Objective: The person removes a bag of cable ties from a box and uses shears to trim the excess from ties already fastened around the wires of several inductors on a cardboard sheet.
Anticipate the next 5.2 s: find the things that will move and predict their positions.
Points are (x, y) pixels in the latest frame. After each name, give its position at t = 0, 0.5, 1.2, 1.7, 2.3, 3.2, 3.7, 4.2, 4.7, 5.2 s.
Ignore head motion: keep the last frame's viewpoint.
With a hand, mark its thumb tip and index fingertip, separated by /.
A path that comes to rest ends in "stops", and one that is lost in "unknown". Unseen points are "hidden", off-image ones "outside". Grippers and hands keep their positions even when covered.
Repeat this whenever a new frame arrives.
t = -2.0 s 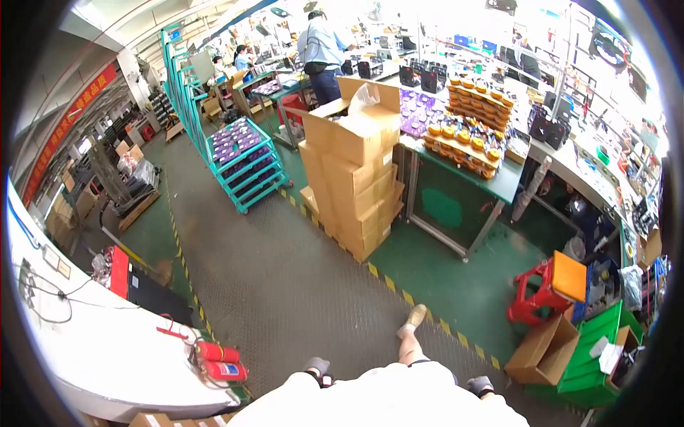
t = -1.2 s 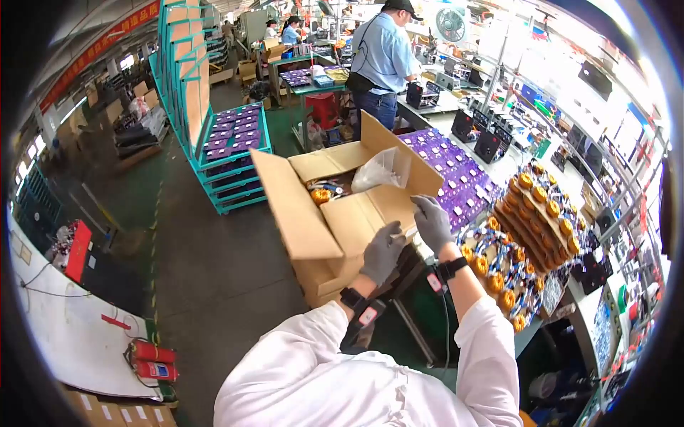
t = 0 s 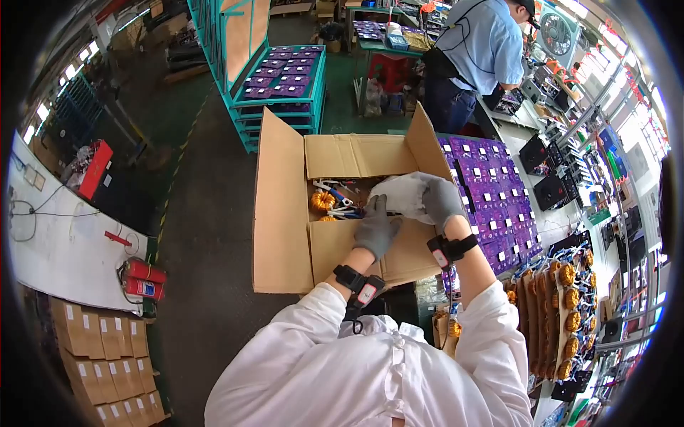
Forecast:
bunch of white cable ties: hidden hidden (426, 237) (426, 232) (435, 266) (432, 275) (493, 324) (511, 395) (499, 395) (504, 352)
left hand: (397, 219)/(379, 194) (422, 222)/(444, 228) (434, 214)/(442, 222) (435, 231)/(443, 238) (432, 281)/(429, 293) (439, 279)/(437, 294) (506, 320)/(508, 330) (508, 405)/(495, 412) (492, 405)/(483, 409) (507, 355)/(507, 365)
right hand: (426, 189)/(424, 187) (446, 208)/(443, 192) (443, 274)/(444, 253) (454, 260)/(452, 255) (450, 251)/(445, 253) (440, 265)/(432, 254) (500, 353)/(486, 334) (508, 414)/(507, 399) (502, 402)/(497, 398) (503, 385)/(517, 379)

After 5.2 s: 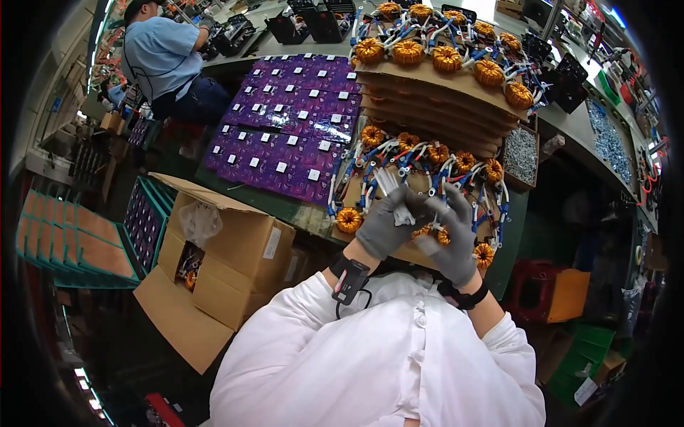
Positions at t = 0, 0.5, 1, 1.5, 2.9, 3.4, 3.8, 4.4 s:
bunch of white cable ties: (393, 194) (426, 188) (415, 207) (432, 203) (376, 165) (381, 166) (376, 166) (397, 167)
left hand: (400, 192)/(419, 195) (421, 204)/(429, 205) (377, 184)/(388, 184) (349, 174)/(358, 180) (364, 193)/(368, 184) (362, 193)/(360, 176) (361, 192)/(357, 182) (371, 189)/(361, 171)
right hand: (426, 229)/(433, 204) (416, 196)/(409, 201) (400, 209)/(400, 229) (410, 216)/(403, 210) (365, 172)/(368, 173) (371, 176)/(376, 181) (369, 171)/(371, 176) (386, 174)/(383, 174)

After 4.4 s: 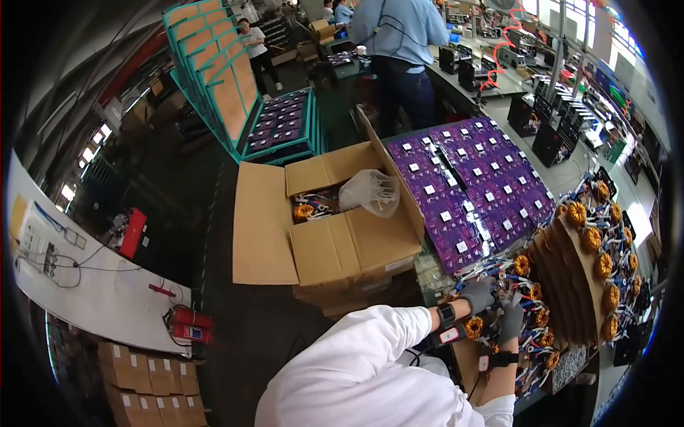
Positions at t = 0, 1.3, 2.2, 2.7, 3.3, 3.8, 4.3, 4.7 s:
left hand: (489, 298)/(493, 280) (489, 305)/(489, 292) (490, 305)/(492, 292) (492, 305)/(488, 302) (490, 302)/(488, 299) (489, 300)/(488, 301) (489, 300)/(487, 300) (493, 302)/(490, 291)

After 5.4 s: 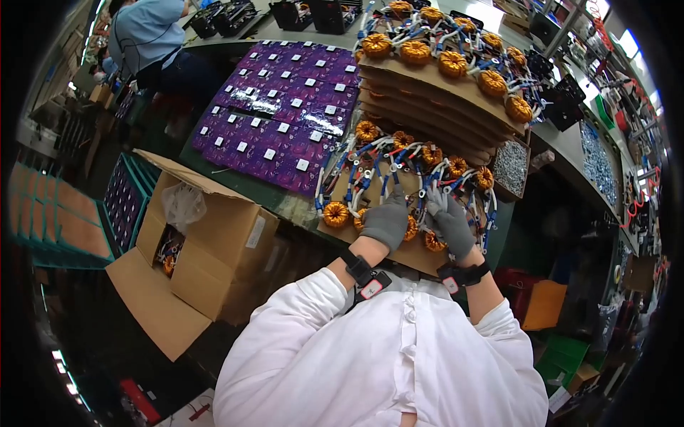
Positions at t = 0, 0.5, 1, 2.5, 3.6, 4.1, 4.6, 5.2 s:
bunch of white cable ties: (439, 200) (413, 222) (440, 208) (417, 202) (413, 203) (422, 196) (422, 195) (441, 190)
left hand: (397, 212)/(396, 189) (391, 211)/(391, 194) (401, 219)/(388, 195) (400, 222)/(394, 207) (398, 225)/(396, 223) (398, 218)/(396, 215) (397, 214)/(394, 213) (397, 211)/(395, 192)
right hand: (431, 201)/(427, 202) (418, 232)/(417, 218) (426, 216)/(426, 212) (409, 216)/(412, 218) (401, 211)/(403, 210) (408, 201)/(406, 207) (406, 204)/(406, 210) (430, 196)/(428, 203)

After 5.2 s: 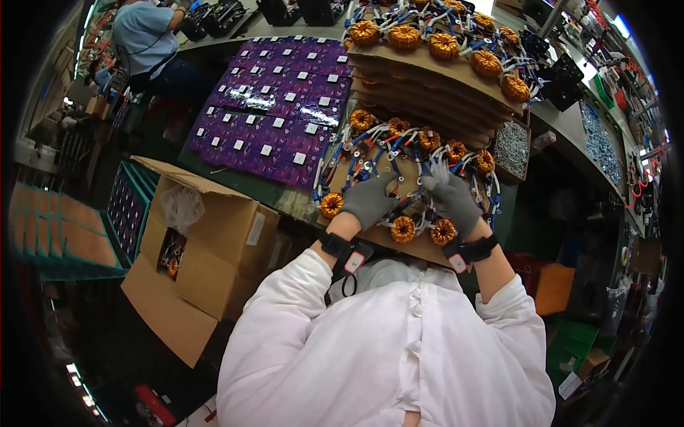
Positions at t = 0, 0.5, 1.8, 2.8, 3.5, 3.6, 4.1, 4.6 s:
bunch of white cable ties: (439, 175) (487, 208) (459, 195) (464, 193) (447, 200) (450, 198) (450, 197) (461, 195)
left hand: (396, 199)/(393, 180) (426, 215)/(424, 191) (437, 222)/(428, 206) (441, 224)/(430, 206) (432, 221)/(423, 217) (437, 228)/(433, 225) (432, 222)/(428, 219) (429, 218)/(427, 220)
right hand: (428, 182)/(427, 189) (480, 218)/(476, 223) (450, 210)/(451, 211) (454, 212)/(456, 213) (435, 216)/(438, 208) (436, 213)/(438, 208) (435, 214)/(435, 208) (445, 203)/(445, 206)

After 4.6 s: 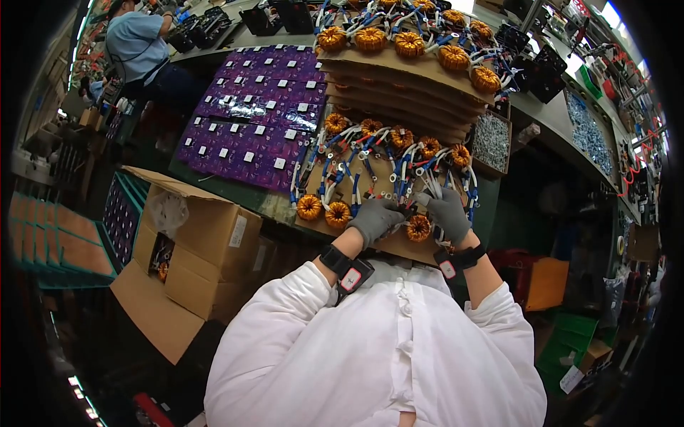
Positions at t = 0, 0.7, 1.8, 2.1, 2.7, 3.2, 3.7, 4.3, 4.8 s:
bunch of white cable ties: (434, 190) (425, 196) (433, 194) (430, 199) (433, 192) (431, 192) (431, 190) (425, 188) (454, 178)
left hand: (402, 215)/(401, 217) (403, 216)/(402, 220) (408, 217)/(404, 213) (410, 222)/(403, 213) (409, 215)/(404, 216) (410, 216)/(403, 214) (407, 215)/(401, 215) (410, 209)/(406, 197) (400, 200)/(398, 185)
right hand: (417, 198)/(418, 201) (411, 204)/(411, 205) (420, 202)/(420, 206) (416, 210)/(416, 211) (420, 196)/(427, 205) (417, 203)/(417, 206) (417, 200)/(418, 204) (414, 199)/(414, 200) (448, 183)/(445, 189)

